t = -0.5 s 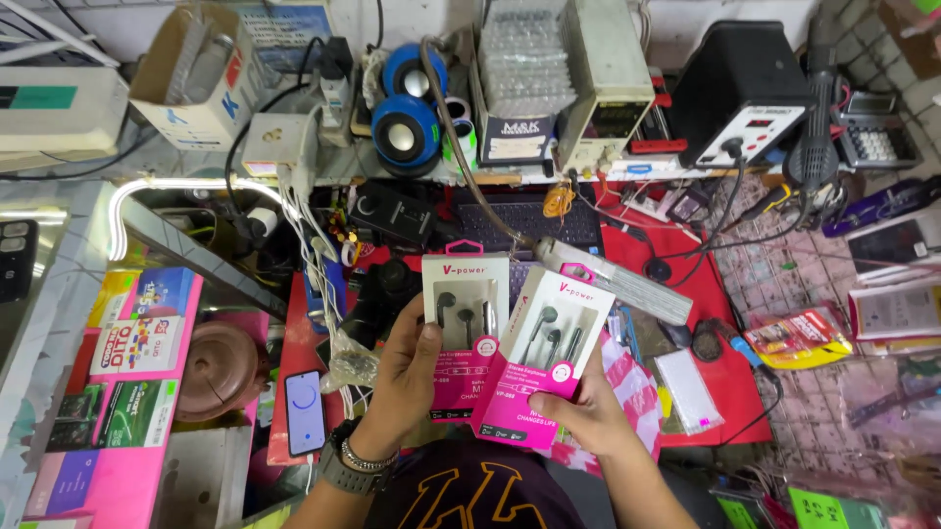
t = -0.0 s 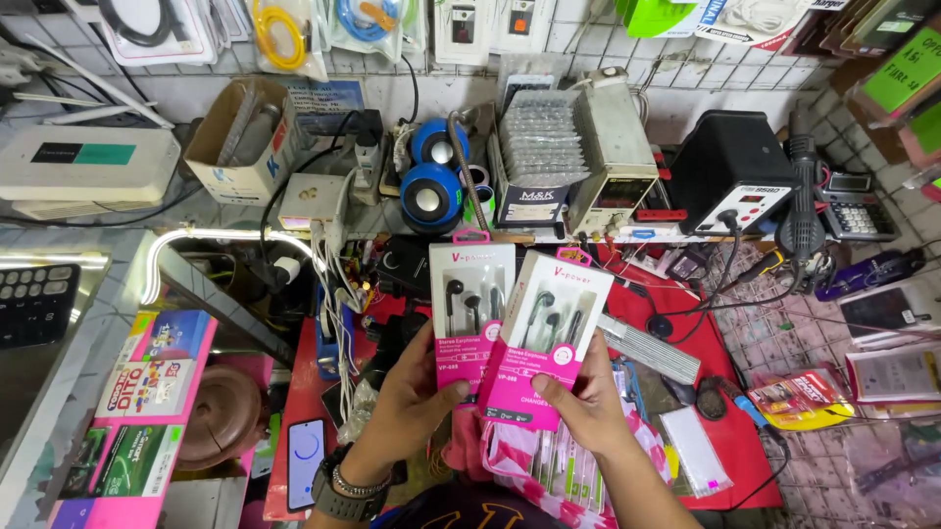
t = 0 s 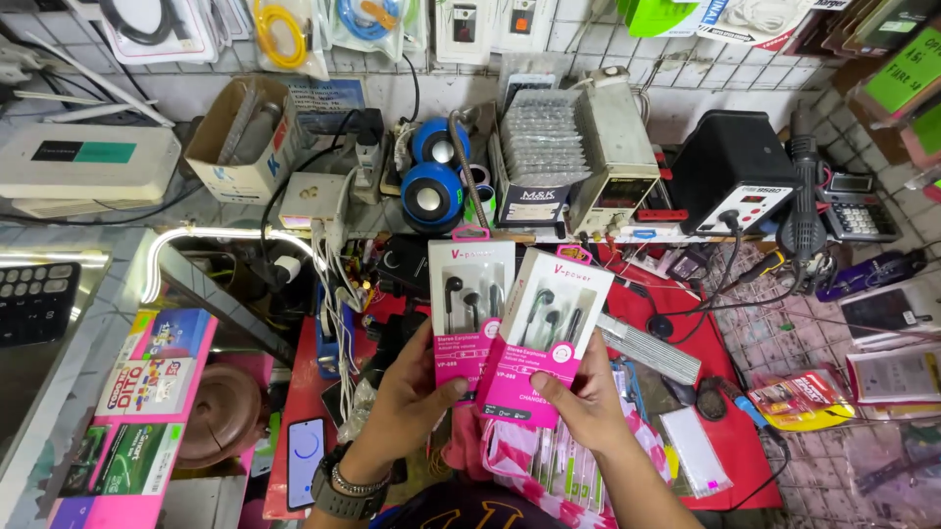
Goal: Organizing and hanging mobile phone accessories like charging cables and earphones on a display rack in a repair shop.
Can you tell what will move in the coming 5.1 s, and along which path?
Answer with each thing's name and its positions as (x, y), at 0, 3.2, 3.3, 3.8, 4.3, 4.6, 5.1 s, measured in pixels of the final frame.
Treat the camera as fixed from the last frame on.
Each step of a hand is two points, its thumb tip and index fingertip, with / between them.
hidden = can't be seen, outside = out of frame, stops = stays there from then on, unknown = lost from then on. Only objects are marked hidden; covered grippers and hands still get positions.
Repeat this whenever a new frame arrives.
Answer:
pink and white earphone box: (544, 336) outside outside outside outside stops
pink and white earphone box: (469, 320) hidden hidden hidden (446, 313) (475, 328) (483, 344)
right hand: (538, 380)/(561, 323) outside outside outside (480, 331)/(469, 288) (494, 376)/(487, 367) (517, 383)/(518, 348)

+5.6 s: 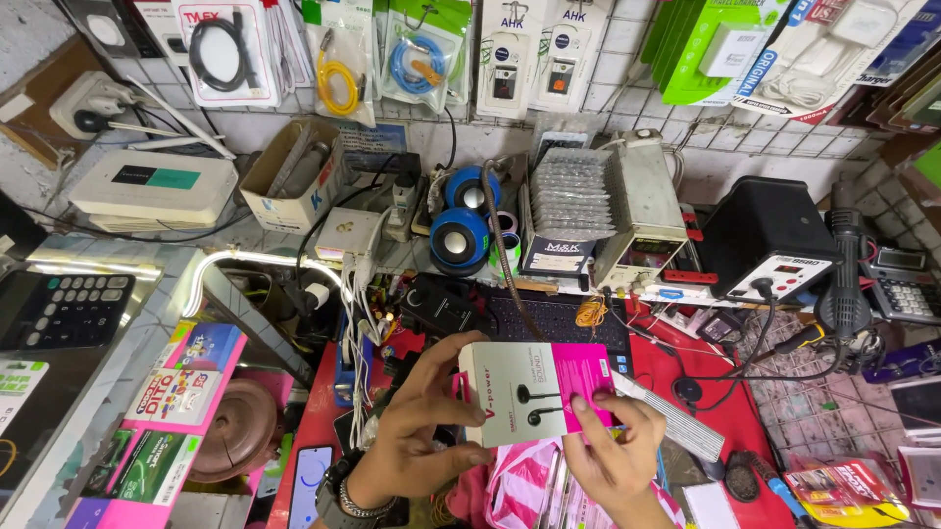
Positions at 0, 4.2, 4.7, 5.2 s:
pink and white earphone box: (537, 391) outside outside outside
right hand: (574, 413)/(578, 400) outside (622, 1)/outside (705, 256)/(745, 202)

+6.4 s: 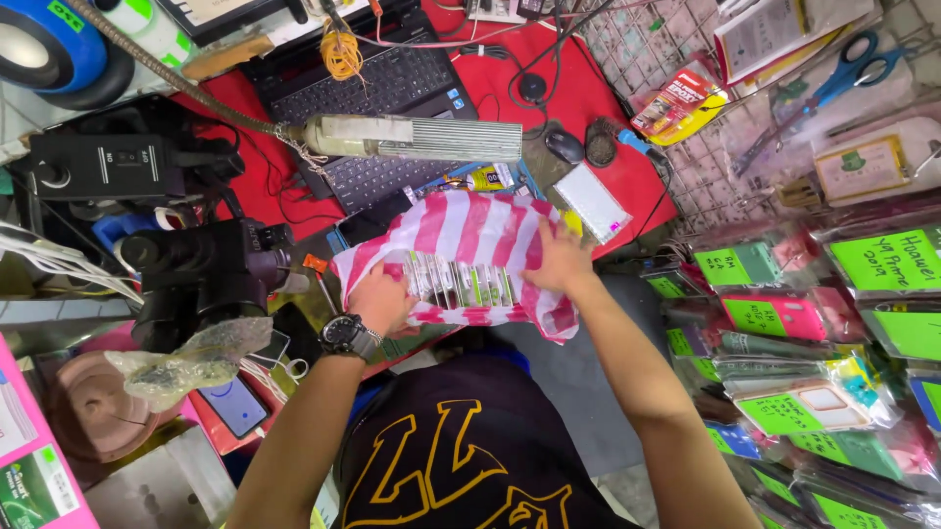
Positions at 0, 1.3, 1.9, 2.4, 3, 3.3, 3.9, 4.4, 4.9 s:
pink and white striped plastic bag: (459, 262) (457, 277) (450, 274) (459, 269) (458, 266) (421, 283) (396, 291) (397, 290) (398, 283)
stack of green and white data cable packs: (493, 285) (493, 285) (466, 283) (495, 293) (476, 323) (527, 288) (445, 277) (489, 256) (484, 261)
left hand: (417, 297)/(405, 281) (420, 337)/(419, 292) (434, 285)/(423, 232) (430, 289)/(420, 234) (404, 220)/(410, 213) (417, 291)/(405, 276) (369, 267)/(354, 261) (392, 286)/(380, 265) (420, 299)/(407, 283)
right hand: (523, 275)/(542, 217) (480, 302)/(502, 279) (456, 303)/(492, 284) (498, 273)/(501, 281) (529, 374)/(490, 297) (568, 342)/(532, 272) (467, 319)/(467, 259) (501, 294)/(513, 256) (486, 284)/(523, 248)

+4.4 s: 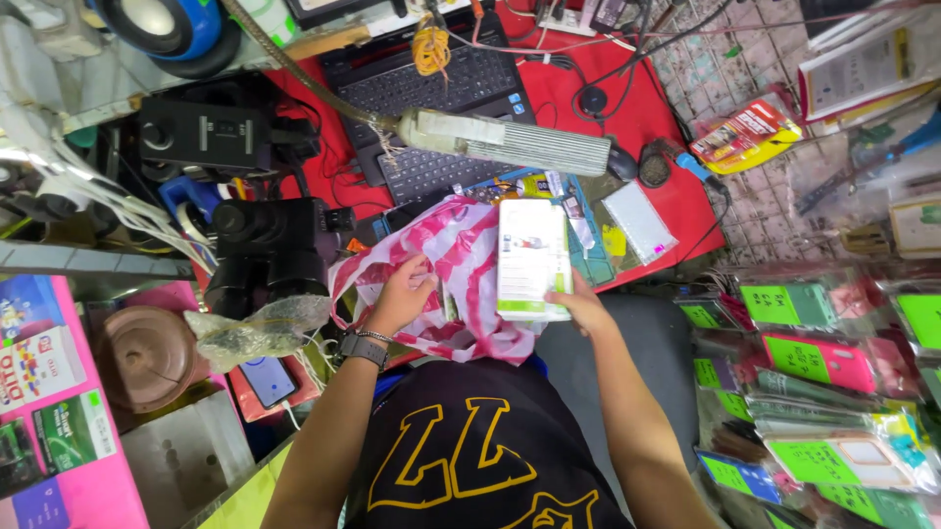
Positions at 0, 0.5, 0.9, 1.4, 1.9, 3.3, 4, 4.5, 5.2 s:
left hand: (434, 278)/(423, 256) (460, 294)/(448, 277) (460, 296)/(455, 277) (482, 306)/(479, 292) (503, 280)/(502, 280) (469, 202)/(462, 225) (381, 319)/(380, 316) (333, 327)/(334, 328) (376, 313)/(373, 315)
right hand: (539, 300)/(554, 263) (525, 288)/(563, 256) (527, 268)/(531, 271) (508, 301)/(563, 262) (494, 295)/(549, 266) (501, 299)/(546, 259) (505, 288)/(559, 267) (501, 288)/(559, 251) (507, 300)/(530, 257)

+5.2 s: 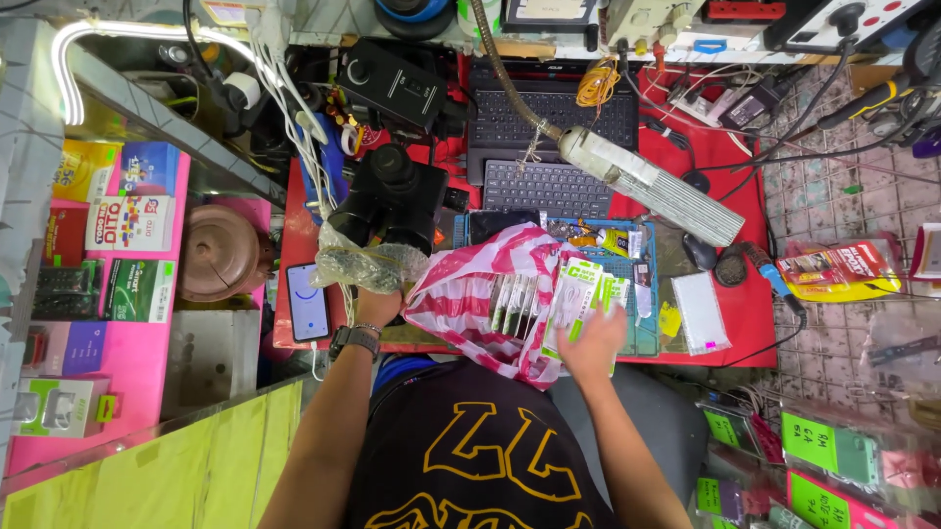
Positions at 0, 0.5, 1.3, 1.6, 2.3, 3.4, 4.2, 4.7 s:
pink and white striped plastic bag: (485, 304) (501, 302) (484, 293) (505, 293) (520, 293) (539, 293) (530, 392) (530, 392)
stack of green and white data cable packs: (587, 309) (588, 319) (575, 314) (581, 312) (600, 314) (621, 314) (743, 504) (743, 504)
green and white data cable pack: hidden hidden hidden hidden hidden hidden (543, 318) (479, 261)
green and white data cable pack: hidden hidden hidden hidden hidden hidden (582, 349) (615, 319)
left hand: (424, 295)/(421, 296) (424, 314)/(429, 313) (410, 330)/(397, 329) (444, 345)/(429, 342) (460, 344)/(437, 344) (475, 348)/(454, 353) (547, 323)/(537, 296) (433, 231)/(458, 210)
right hand: (559, 328)/(598, 297) (493, 327)/(487, 315) (603, 326)/(619, 327) (572, 334)/(598, 337) (601, 336)/(624, 324) (611, 333)/(628, 327) (562, 341)/(570, 313) (628, 331)/(625, 300)

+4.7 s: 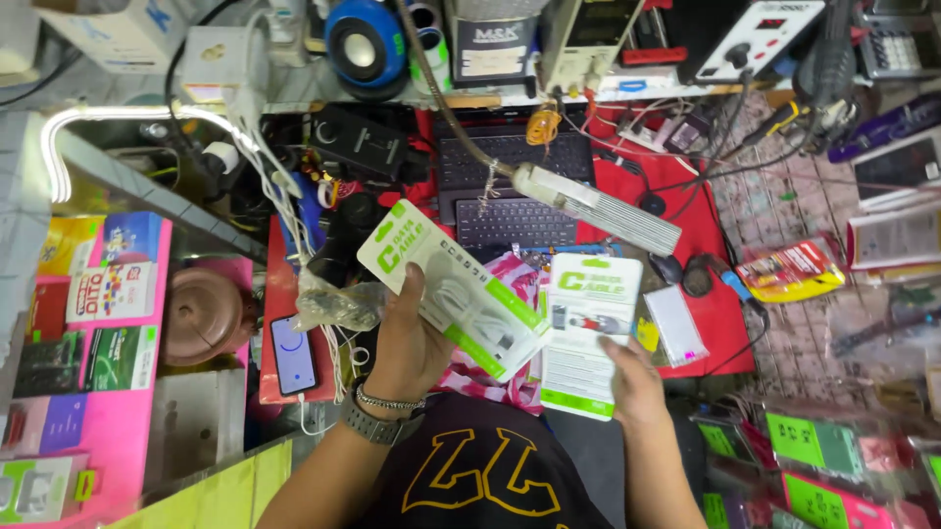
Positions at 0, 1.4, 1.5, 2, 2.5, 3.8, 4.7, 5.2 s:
green and white data cable pack: (453, 291) (492, 297) (485, 294) (464, 306) (400, 297) (465, 314) (472, 307) (476, 323)
green and white data cable pack: (588, 335) (649, 305) (638, 308) (619, 318) (520, 358) (573, 285) (690, 286) (686, 372)
left hand: (407, 267)/(429, 247) (442, 321)/(442, 304) (427, 316)/(424, 303) (409, 319)/(402, 309) (443, 312)/(429, 268) (484, 302)/(485, 292) (481, 311)/(487, 296) (479, 302)/(491, 282)
right hand: (601, 345)/(595, 316) (614, 318)/(628, 279) (604, 320)/(613, 282) (593, 333)/(595, 294) (507, 364)/(505, 328) (571, 317)/(569, 289) (608, 338)/(629, 316) (582, 364)/(591, 355)

